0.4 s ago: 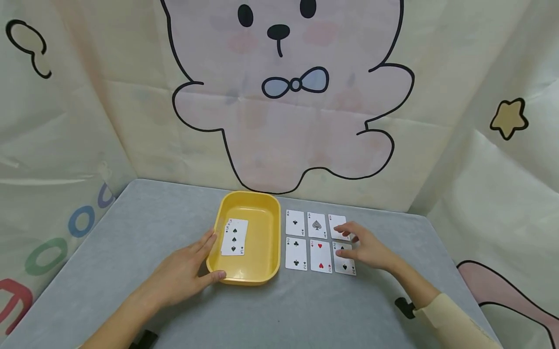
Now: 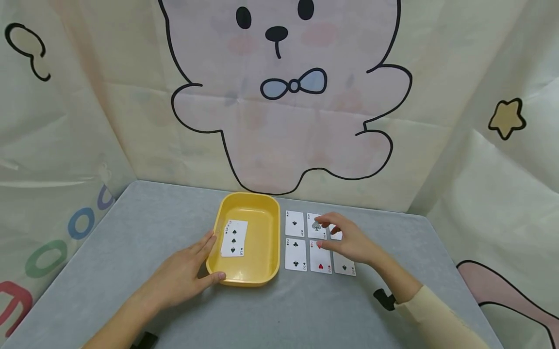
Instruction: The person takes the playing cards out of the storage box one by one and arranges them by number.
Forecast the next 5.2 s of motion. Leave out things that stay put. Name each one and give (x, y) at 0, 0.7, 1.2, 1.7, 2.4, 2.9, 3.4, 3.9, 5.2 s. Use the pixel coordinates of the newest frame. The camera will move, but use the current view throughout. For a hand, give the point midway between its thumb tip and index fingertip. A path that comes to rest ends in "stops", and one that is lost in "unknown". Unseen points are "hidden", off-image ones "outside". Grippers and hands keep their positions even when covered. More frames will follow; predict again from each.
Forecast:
right hand: (320, 234) (284, 224) (256, 225) (240, 224) (230, 239) stops

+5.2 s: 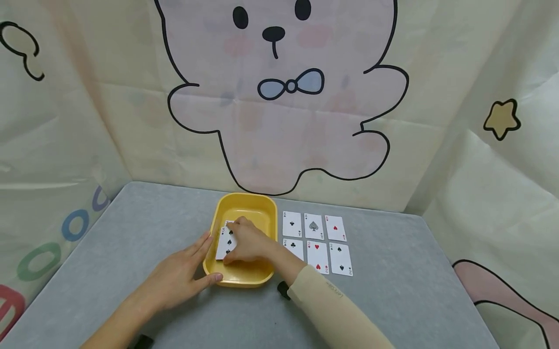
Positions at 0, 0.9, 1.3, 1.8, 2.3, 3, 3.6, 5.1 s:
three of spades card: (229, 242) (248, 237) (256, 244) (273, 250) (293, 264) (297, 291) (295, 295) (293, 296)
right hand: (227, 244) (244, 239) (252, 245) (270, 251) (290, 266) (295, 295) (292, 298) (281, 247)

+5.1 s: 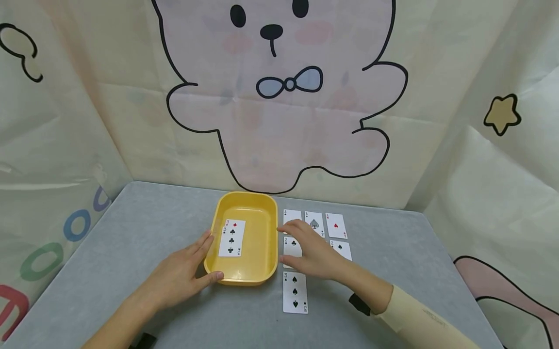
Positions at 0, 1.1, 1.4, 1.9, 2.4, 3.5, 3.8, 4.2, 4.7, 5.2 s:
right hand: (281, 245) (240, 230) (237, 231) (231, 238) (231, 242) (231, 246) (231, 244) (230, 244) (229, 248) (230, 242)

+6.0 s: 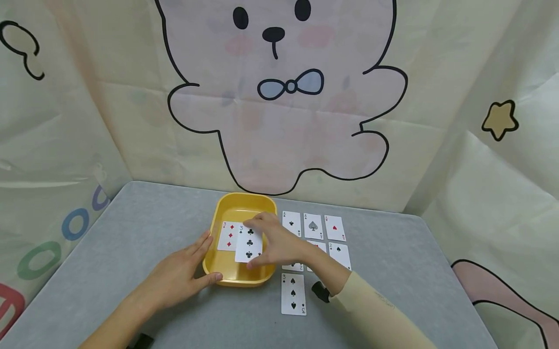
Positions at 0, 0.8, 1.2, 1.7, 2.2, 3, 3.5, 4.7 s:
three of clubs card: (249, 243) (276, 259) (295, 263) (314, 272) (324, 287) (323, 296) (317, 300) (317, 300)
right hand: (248, 245) (275, 262) (293, 268) (310, 280) (322, 293) (322, 298) (317, 277) (262, 231)

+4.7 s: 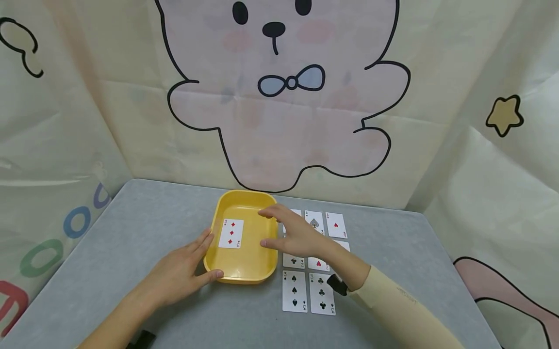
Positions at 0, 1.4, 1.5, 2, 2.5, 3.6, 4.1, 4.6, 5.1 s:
three of diamonds card: (231, 234) (231, 234) (231, 234) (231, 234) (231, 233) (231, 229) (236, 226) (253, 225) (275, 232)
right hand: (263, 229) (230, 226) (230, 229) (232, 235) (233, 236) (230, 232) (236, 229) (253, 228) (276, 235)

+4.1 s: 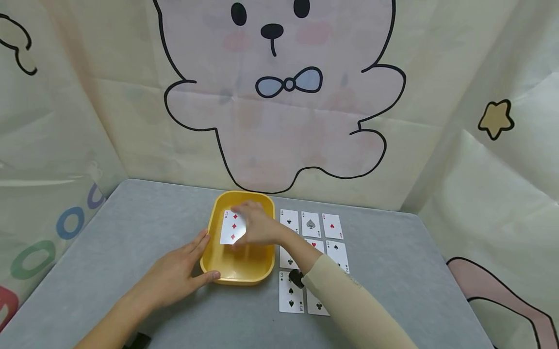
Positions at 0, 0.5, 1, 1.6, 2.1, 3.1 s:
three of diamonds card: (233, 227) (250, 225) (273, 233) (301, 242) (328, 263) hidden
right hand: (233, 229) (250, 229) (273, 235) (301, 245) (328, 266) unknown

